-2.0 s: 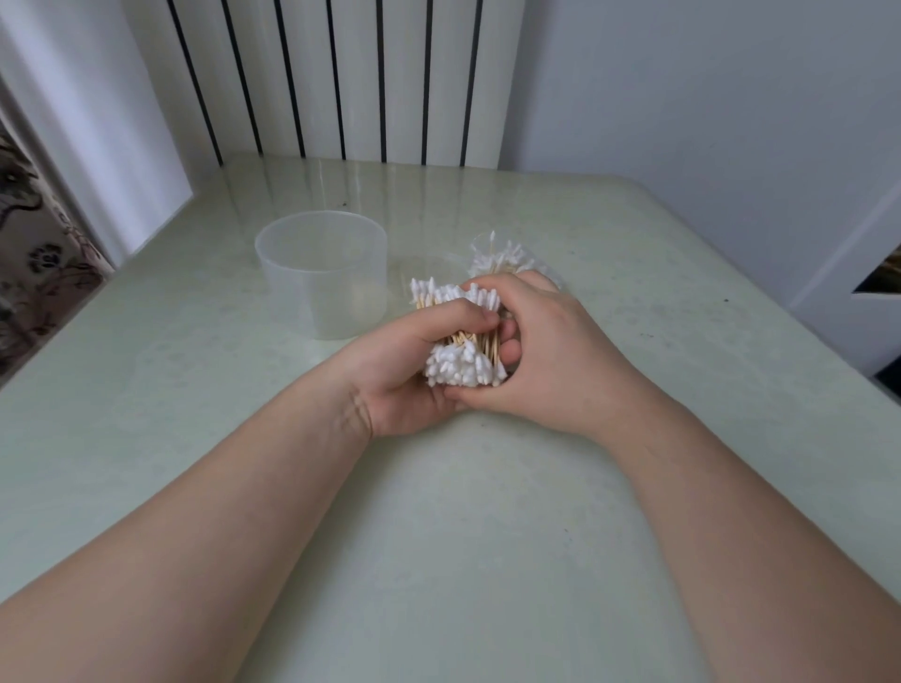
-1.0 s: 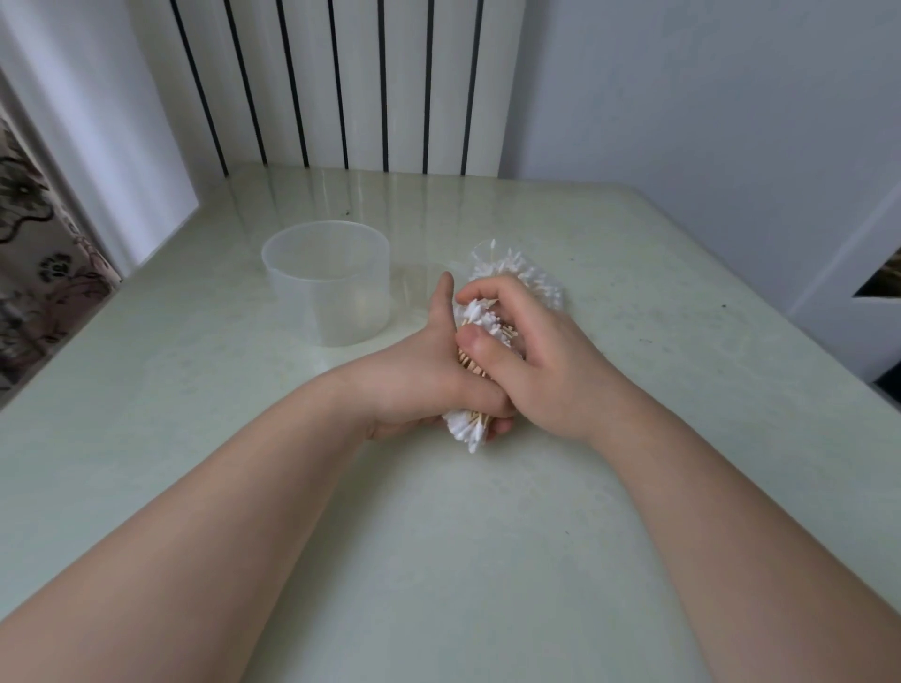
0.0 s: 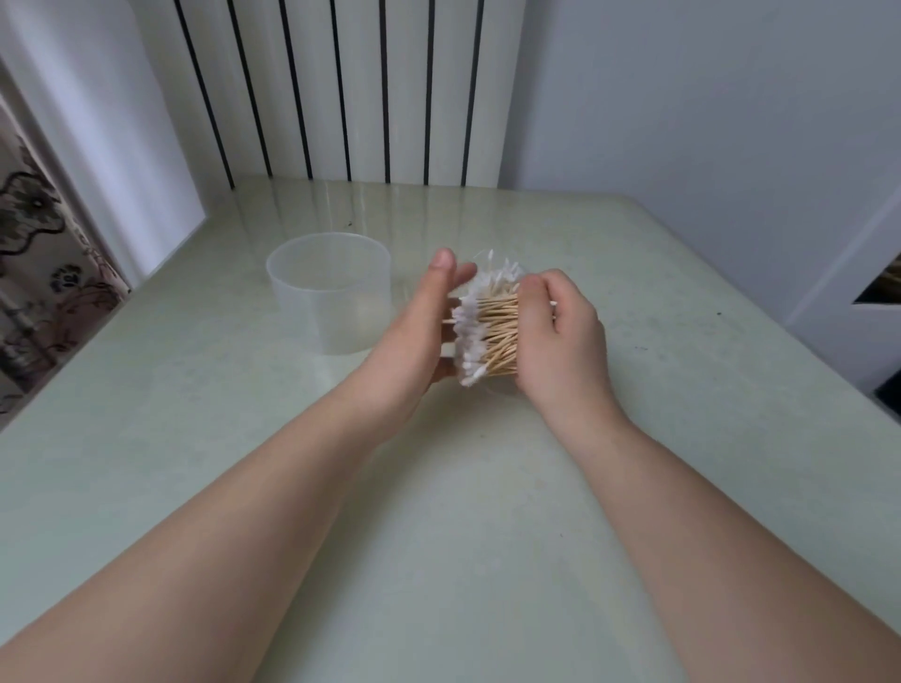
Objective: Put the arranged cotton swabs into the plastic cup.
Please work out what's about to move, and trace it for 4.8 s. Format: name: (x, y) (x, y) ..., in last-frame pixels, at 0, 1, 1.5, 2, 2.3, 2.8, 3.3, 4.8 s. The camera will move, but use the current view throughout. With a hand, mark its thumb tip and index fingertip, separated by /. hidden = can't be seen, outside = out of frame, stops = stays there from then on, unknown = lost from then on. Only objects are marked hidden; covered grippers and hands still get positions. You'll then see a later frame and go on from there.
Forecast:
thick bundle of cotton swabs: (498, 332) (462, 321) (396, 219) (375, 239) (373, 277) (380, 346) (367, 341) (340, 340)
translucent plastic cup: (332, 293) (332, 293) (332, 293) (334, 293) (342, 302) (368, 336) (353, 329) (339, 339)
left hand: (447, 245)/(486, 269) (396, 264)/(442, 272) (305, 232)/(282, 173) (360, 316)/(263, 195) (361, 352)/(269, 195) (385, 408)/(327, 218) (385, 395)/(310, 222) (362, 385)/(254, 249)
right hand: (527, 277)/(519, 309) (481, 269)/(474, 304) (421, 166)/(414, 196) (398, 198)/(392, 233) (382, 220)/(398, 247) (371, 296)/(394, 302) (361, 321)/(359, 316) (352, 347)/(367, 281)

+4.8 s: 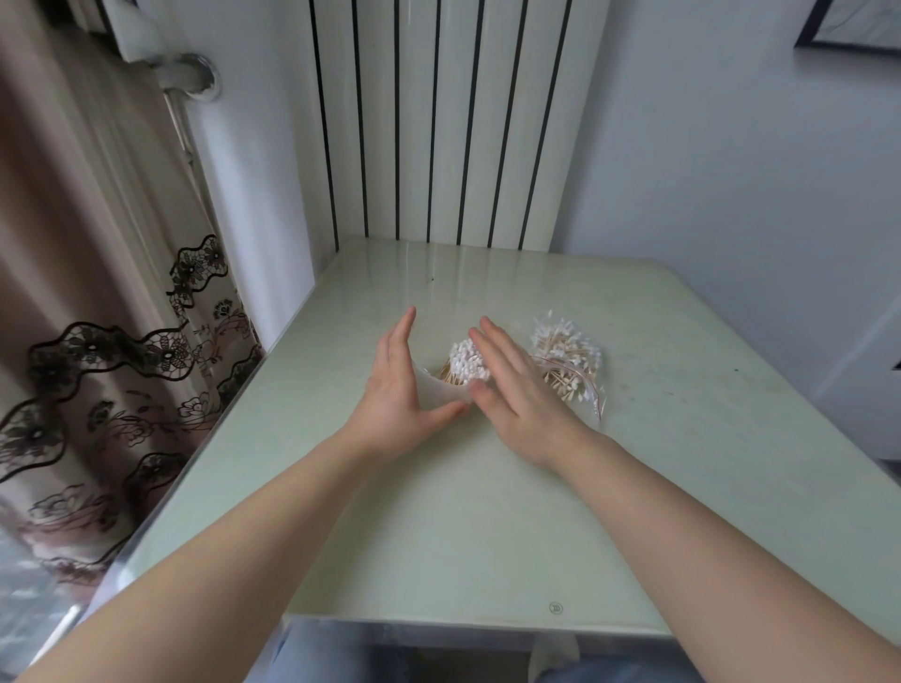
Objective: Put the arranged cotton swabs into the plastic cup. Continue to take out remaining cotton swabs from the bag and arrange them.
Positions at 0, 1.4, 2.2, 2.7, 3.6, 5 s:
left hand: (469, 400)/(407, 308) (465, 397)/(403, 302) (427, 395)/(391, 326) (436, 378)/(445, 349) (538, 387)/(550, 366) (548, 385)/(551, 345)
right hand: (474, 374)/(473, 332) (450, 367)/(443, 334) (437, 368)/(447, 359) (504, 370)/(503, 355) (565, 398)/(553, 363) (575, 380)/(561, 360)

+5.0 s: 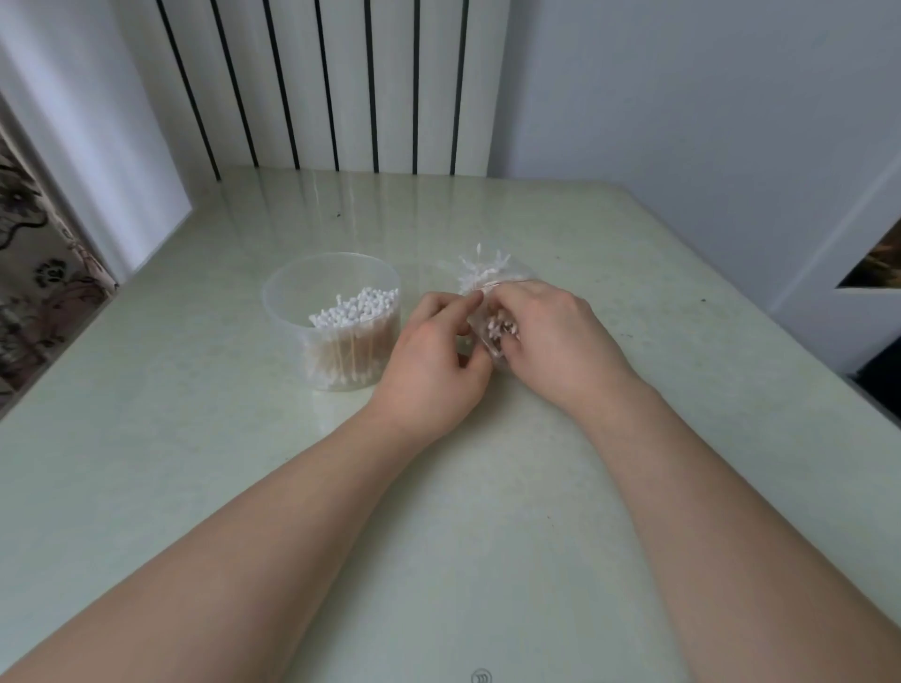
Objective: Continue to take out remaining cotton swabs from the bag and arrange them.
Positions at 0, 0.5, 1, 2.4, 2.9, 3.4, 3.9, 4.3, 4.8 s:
clear plastic bag of cotton swabs: (496, 306) (495, 304) (492, 306) (500, 315) (507, 320) stops
small bundle of cotton swabs: hidden hidden (494, 326) (524, 308) (540, 292) (515, 309) (512, 304) (497, 310) (508, 304)
left hand: (475, 341)/(477, 286) (489, 346)/(468, 286) (461, 340)/(467, 302) (491, 349)/(499, 299) (478, 332)/(479, 285) (514, 338)/(491, 284) (493, 324)/(488, 336) (490, 332)/(497, 339) (472, 304)/(451, 337)
right hand: (512, 330)/(492, 305) (497, 347)/(472, 298) (506, 321)/(500, 316) (528, 302)/(516, 293) (555, 271)/(550, 263) (525, 294)/(524, 287) (532, 282)/(536, 279) (515, 298)/(517, 288) (562, 292)/(552, 278)

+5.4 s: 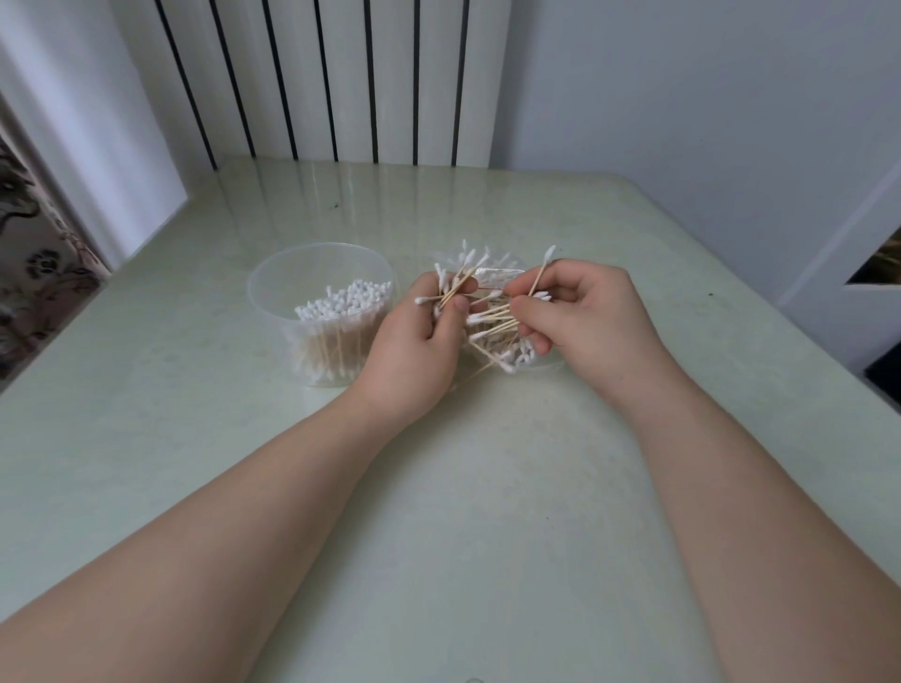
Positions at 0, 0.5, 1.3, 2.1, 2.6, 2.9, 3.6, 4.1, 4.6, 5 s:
small bundle of cotton swabs: (483, 307) (480, 309) (473, 307) (444, 306) (443, 309) (465, 305) (454, 312) (413, 272) (426, 285) (443, 298)
left hand: (455, 292)/(469, 290) (471, 310)/(487, 313) (480, 302)/(491, 312) (458, 276)/(475, 319) (463, 283)/(495, 315) (484, 302)/(492, 333) (479, 298)/(512, 315) (434, 246)/(444, 269) (439, 260)/(458, 278) (469, 271)/(479, 307)
right hand: (521, 306)/(514, 295) (509, 286)/(503, 292) (516, 270)/(507, 268) (510, 287)/(512, 254) (501, 283)/(502, 262) (501, 278)/(497, 252) (514, 271)/(515, 239) (440, 365)/(468, 367) (469, 356)/(478, 369) (497, 331)/(509, 343)

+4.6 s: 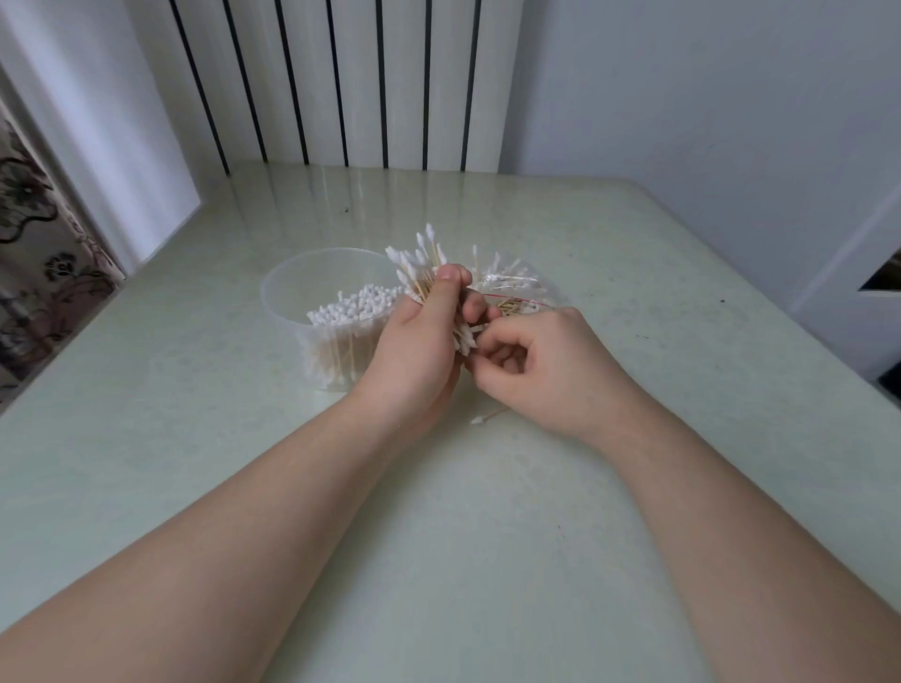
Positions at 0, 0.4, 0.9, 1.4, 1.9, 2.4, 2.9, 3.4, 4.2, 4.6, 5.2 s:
small bundle of cotton swabs: (438, 292) (455, 304) (453, 313) (460, 316) (470, 317) (471, 321) (476, 338) (467, 338) (471, 337) (474, 343) (452, 329)
single cotton swab: (493, 415) (493, 415) (504, 409) (518, 316) (499, 324) hidden hidden hidden hidden hidden hidden
left hand: (451, 266)/(470, 285) (481, 278)/(490, 313) (472, 298)/(484, 307) (483, 296)/(512, 332) (494, 310)/(502, 337) (506, 296)/(491, 346) (509, 314)/(510, 370) (496, 302)/(492, 360) (503, 317)/(513, 354) (504, 327)/(512, 357) (487, 308)/(496, 324)
right hand: (480, 362)/(489, 376) (508, 338)/(521, 350) (498, 412)/(494, 414) (519, 297)/(524, 302) (523, 303)/(494, 266) (519, 314)/(488, 266) (490, 328)/(475, 261) (474, 380)/(460, 275) (450, 407)/(451, 275) (447, 392)/(448, 294) (463, 383)/(468, 285)

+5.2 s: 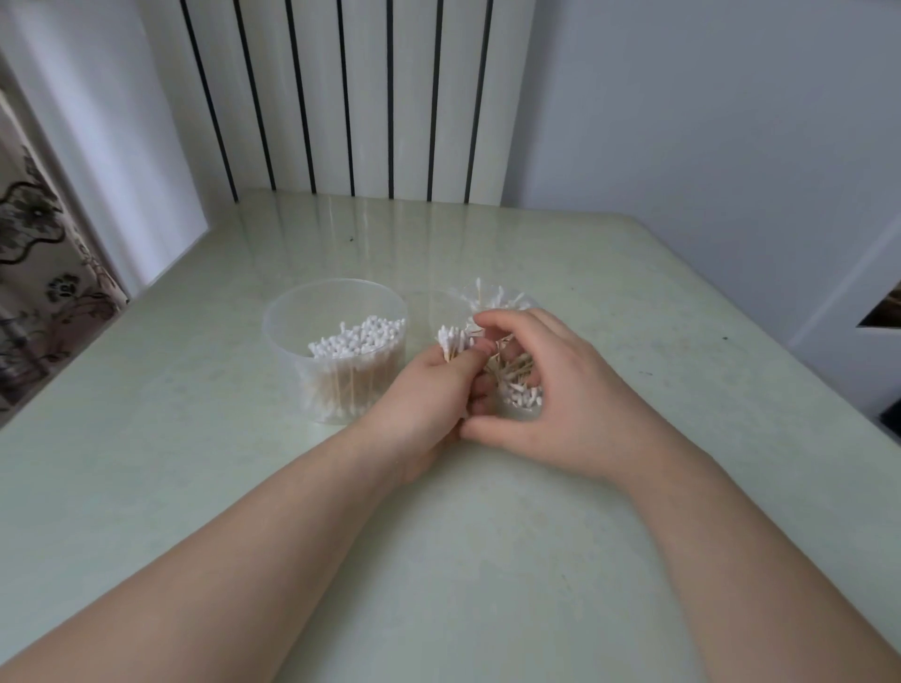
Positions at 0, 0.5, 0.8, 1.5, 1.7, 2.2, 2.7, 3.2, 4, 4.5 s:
small bundle of cotton swabs: (455, 363) (455, 364) (459, 366) (457, 365) (456, 364) (455, 364) (476, 375) (461, 365) (450, 360) (443, 342)
loose bunch of cotton swabs: hidden hidden hidden (518, 353) (535, 332) (551, 325) (544, 335) (553, 332) (568, 326) (572, 325)
left hand: (490, 343)/(499, 360) (488, 345)/(495, 352) (494, 347)/(503, 356) (484, 346)/(502, 352) (480, 343)/(497, 344) (477, 337)/(496, 338) (499, 352)/(533, 354) (489, 324)/(510, 355) (477, 364)/(499, 354) (473, 329)/(498, 319)
right hand: (465, 420)/(472, 319) (508, 397)/(498, 363) (517, 386)/(497, 359) (510, 354)/(509, 355) (526, 327)/(525, 331) (550, 309)/(548, 321) (537, 315)/(533, 321) (565, 302)/(558, 307) (580, 295)/(575, 297) (587, 292)/(579, 294)

